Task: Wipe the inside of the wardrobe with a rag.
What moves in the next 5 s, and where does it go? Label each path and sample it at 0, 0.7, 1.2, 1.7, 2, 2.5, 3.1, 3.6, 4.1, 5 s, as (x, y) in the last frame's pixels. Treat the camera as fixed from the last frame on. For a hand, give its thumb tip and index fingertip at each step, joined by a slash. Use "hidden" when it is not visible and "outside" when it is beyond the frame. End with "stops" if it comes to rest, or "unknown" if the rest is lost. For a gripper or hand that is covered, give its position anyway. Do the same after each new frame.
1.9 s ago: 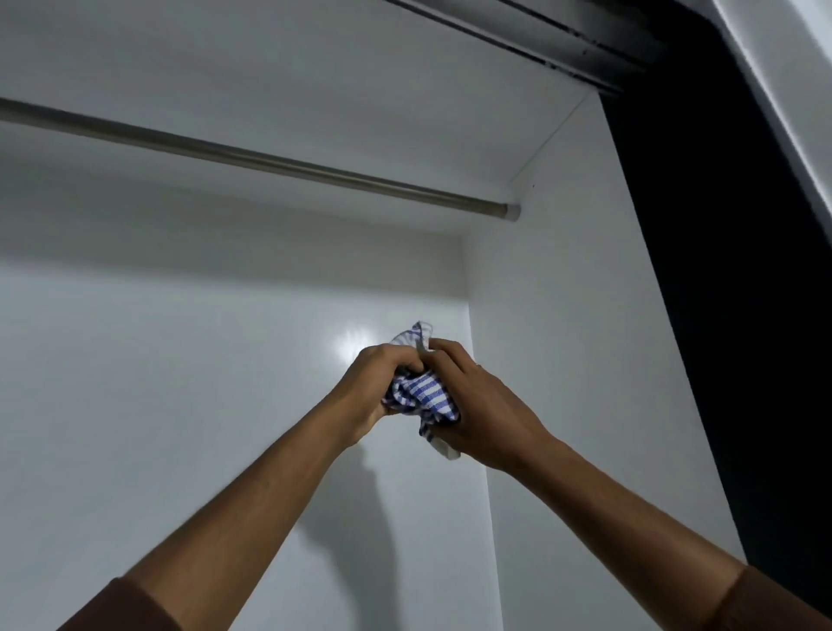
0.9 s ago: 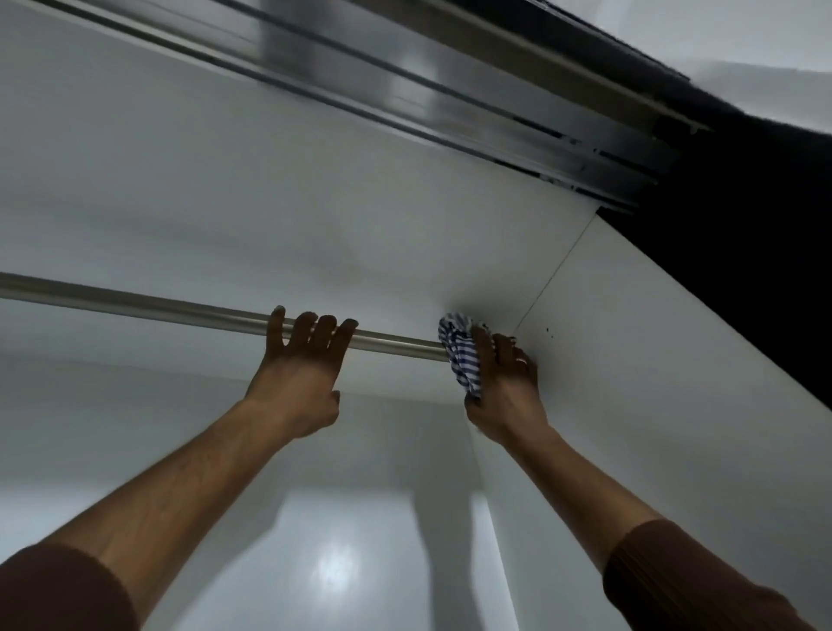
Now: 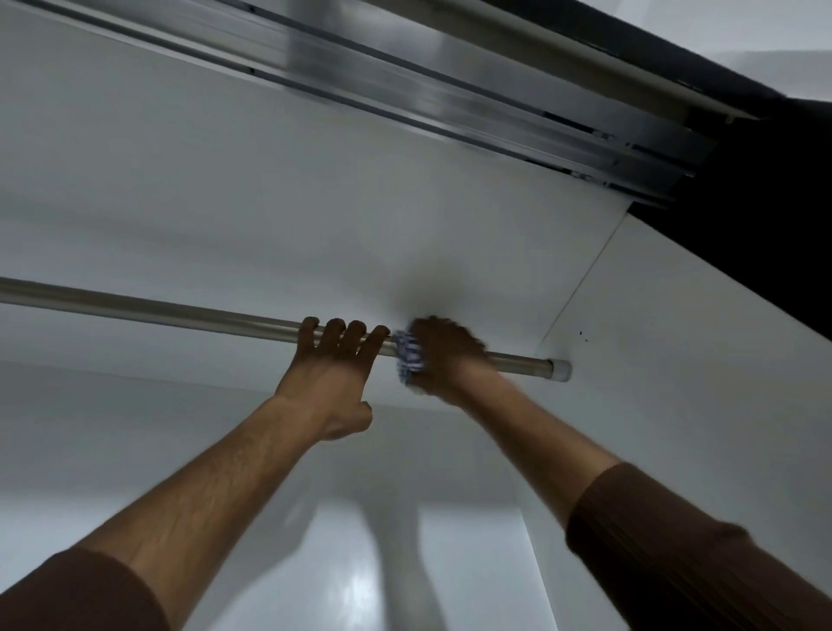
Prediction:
blue and white checked rag: (416, 355) (382, 346) (213, 324) (291, 335) (96, 300) (53, 293) outside outside outside outside
left hand: (362, 395)/(380, 316) (288, 370)/(299, 298) (6, 374)/(66, 289) outside/(66, 279) outside/(11, 267) outside outside outside outside outside
right hand: (408, 370)/(411, 353) (378, 365)/(385, 335) (198, 345)/(208, 320) (273, 351)/(289, 333) (62, 314)/(79, 285) (18, 309)/(27, 279) outside outside outside outside

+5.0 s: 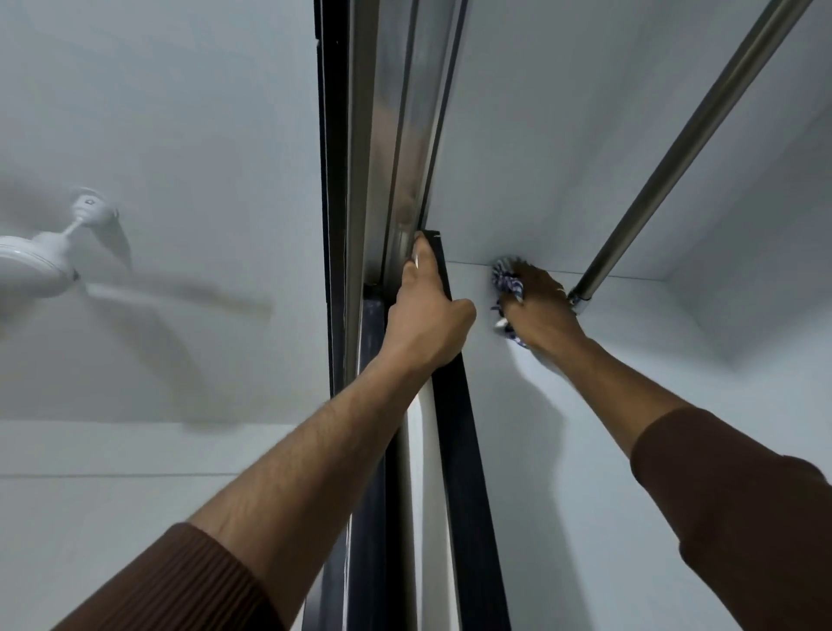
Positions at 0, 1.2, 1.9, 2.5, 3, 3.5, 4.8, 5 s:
blue and white checked rag: (511, 294) (486, 329) (568, 357) (552, 406) (573, 447) outside outside outside
left hand: (458, 311)/(420, 233) (459, 307)/(419, 235) (468, 409)/(445, 312) (489, 448)/(458, 343) (526, 519)/(486, 389) (511, 574)/(478, 418) outside outside
right hand: (507, 297)/(506, 278) (455, 336)/(456, 303) (540, 361)/(556, 326) (528, 384)/(540, 355) (530, 454)/(542, 408) outside/(510, 568) outside outside

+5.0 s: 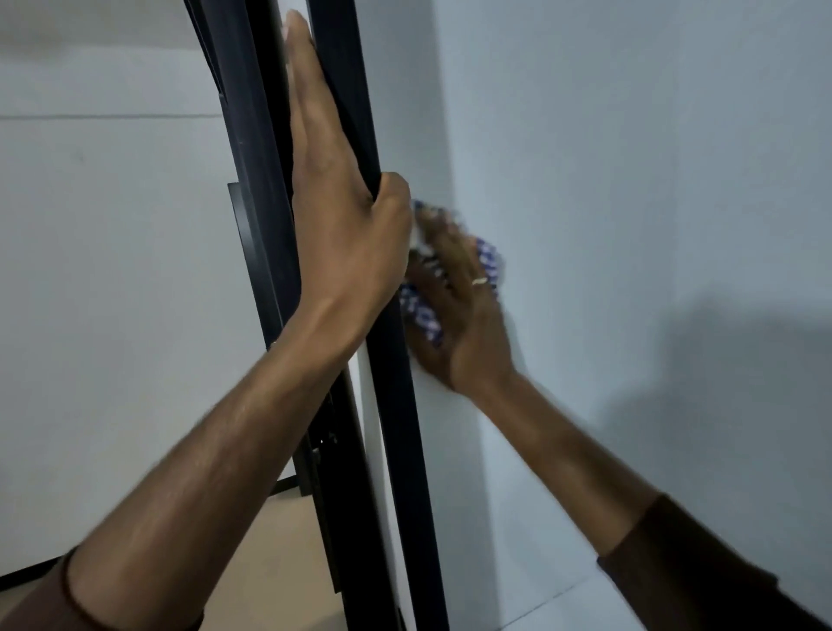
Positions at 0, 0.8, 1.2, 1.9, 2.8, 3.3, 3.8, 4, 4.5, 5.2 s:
blue and white checked rag: (446, 271) (544, 271) (490, 357) (471, 503) (505, 623) (601, 534) outside outside outside outside
left hand: (380, 200)/(294, 57) (409, 270)/(310, 162) (422, 446)/(344, 381) (418, 505)/(355, 440) (423, 499)/(364, 452) (535, 487)/(574, 395) outside outside outside outside
right hand: (406, 298)/(411, 241) (516, 281)/(543, 234) (490, 361)/(500, 313) (424, 556)/(426, 485) outside/(492, 595) (594, 551)/(585, 488) outside outside outside outside

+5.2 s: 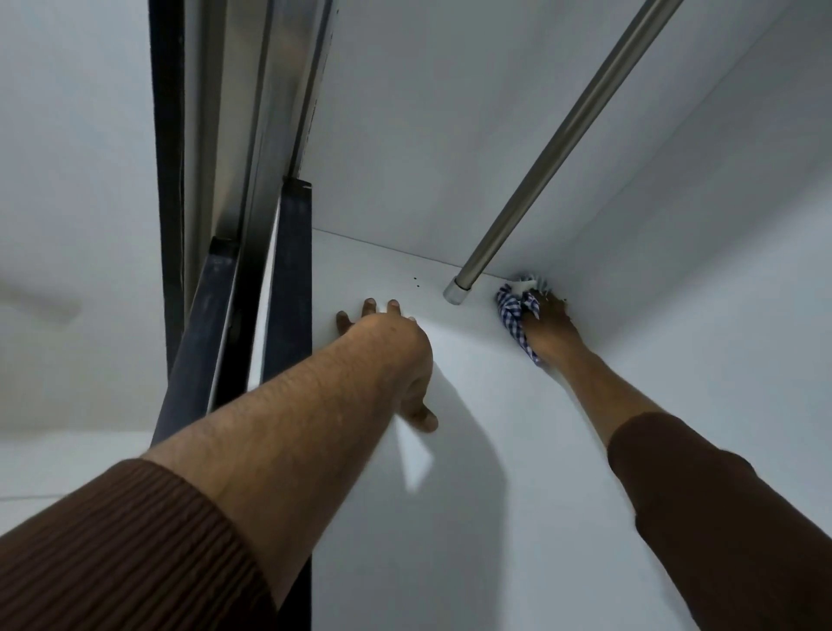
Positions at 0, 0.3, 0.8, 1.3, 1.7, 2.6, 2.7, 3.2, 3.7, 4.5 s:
blue and white checked rag: (523, 310) (443, 338) (549, 347) (525, 353) (445, 399) (567, 426) (484, 453) (591, 472) (627, 519) outside
left hand: (422, 426)/(411, 316) (426, 426)/(421, 314) (423, 431)/(408, 311) (422, 430)/(409, 315) (413, 433)/(411, 324) (407, 512)/(401, 359) (402, 504)/(400, 360) (445, 621)/(419, 405) outside/(417, 434) outside/(447, 537)
right hand: (520, 315)/(524, 296) (452, 346)/(440, 319) (536, 341)/(538, 327) (521, 354)/(517, 331) (444, 421)/(429, 367) (555, 436)/(543, 406) (483, 477)/(462, 421) (568, 494)/(573, 438) (614, 508)/(621, 465) outside

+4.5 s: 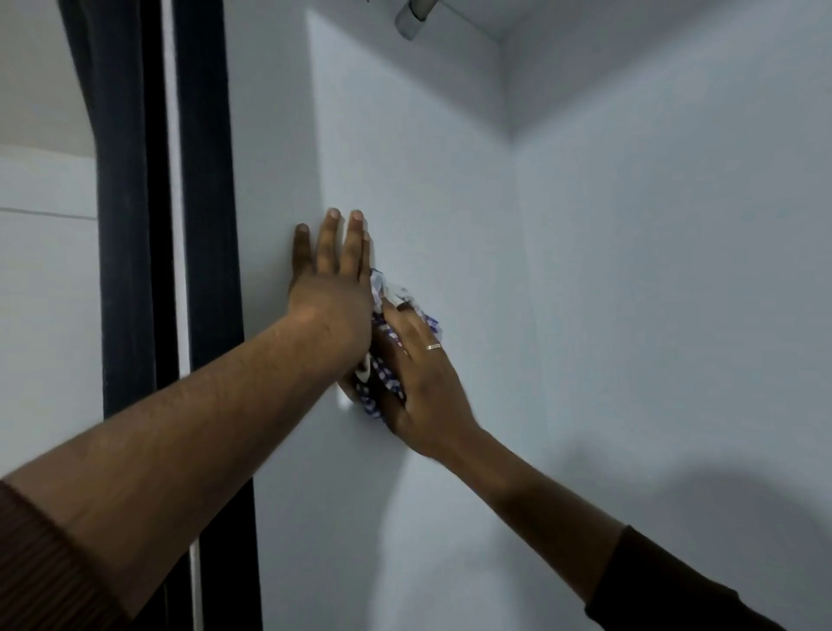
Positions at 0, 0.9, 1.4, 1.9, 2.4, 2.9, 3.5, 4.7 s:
blue and white checked rag: (391, 343) (509, 365) (520, 403) (529, 450) (531, 509) (538, 541) (472, 619) outside
left hand: (355, 360)/(357, 228) (380, 512)/(360, 344) (383, 517)/(359, 346) (381, 566)/(376, 448) (378, 562)/(378, 451) (380, 570)/(377, 455) outside/(402, 558) outside/(397, 556)
right hand: (372, 364)/(372, 310) (495, 376)/(505, 342) (522, 417)/(537, 384) (522, 471)/(534, 425) (530, 513)/(549, 473) (519, 558)/(546, 517) outside/(466, 584) outside

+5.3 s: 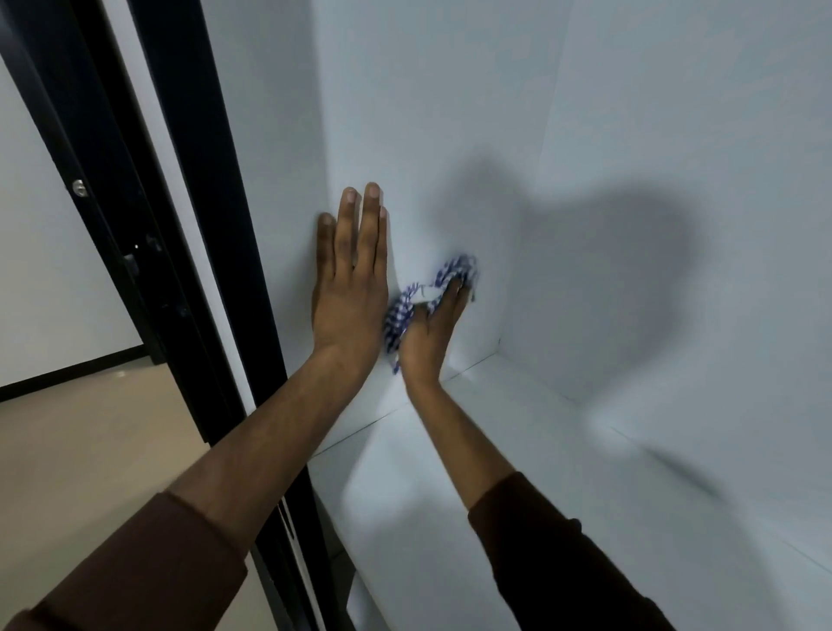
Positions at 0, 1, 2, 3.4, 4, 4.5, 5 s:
blue and white checked rag: (425, 303) (570, 114) outside (541, 266) (539, 309) outside hidden
left hand: (359, 275)/(383, 206) (509, 109)/(538, 17) outside (518, 129)/(533, 53) (518, 114)/(533, 36) outside outside
right hand: (426, 308)/(461, 277) (582, 69)/(604, 40) outside (539, 297)/(525, 266) (539, 316)/(525, 302) outside unknown

